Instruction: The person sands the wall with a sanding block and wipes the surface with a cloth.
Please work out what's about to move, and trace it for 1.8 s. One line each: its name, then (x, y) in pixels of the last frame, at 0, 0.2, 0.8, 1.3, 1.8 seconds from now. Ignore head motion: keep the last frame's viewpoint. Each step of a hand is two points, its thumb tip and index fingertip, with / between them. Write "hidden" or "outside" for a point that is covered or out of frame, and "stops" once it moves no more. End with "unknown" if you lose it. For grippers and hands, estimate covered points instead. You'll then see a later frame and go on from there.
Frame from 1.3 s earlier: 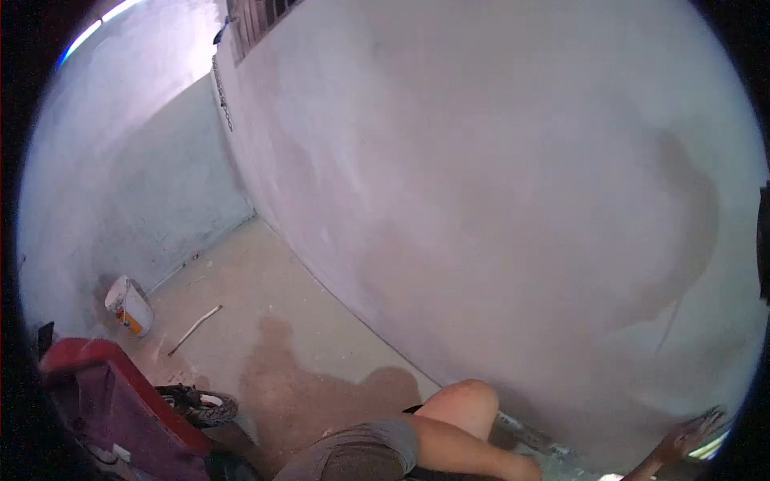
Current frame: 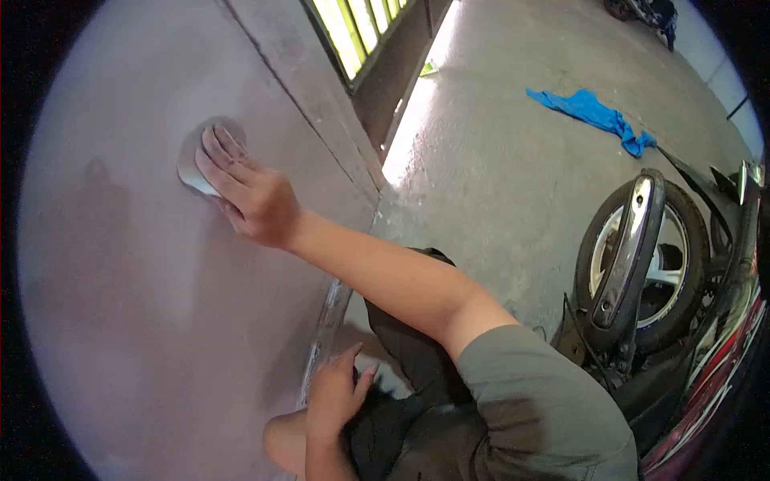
gray sanding pad: (207, 156) (226, 151) (199, 166) (251, 125) (330, 98)
left hand: (374, 370)/(358, 348) (366, 368)/(348, 344) (357, 393)/(338, 369) (368, 386)/(347, 360) (367, 382)/(346, 357)
right hand: (226, 197)/(202, 152) (237, 182)/(214, 154) (206, 188)/(181, 169) (252, 141)/(244, 105) (326, 96)/(330, 82)

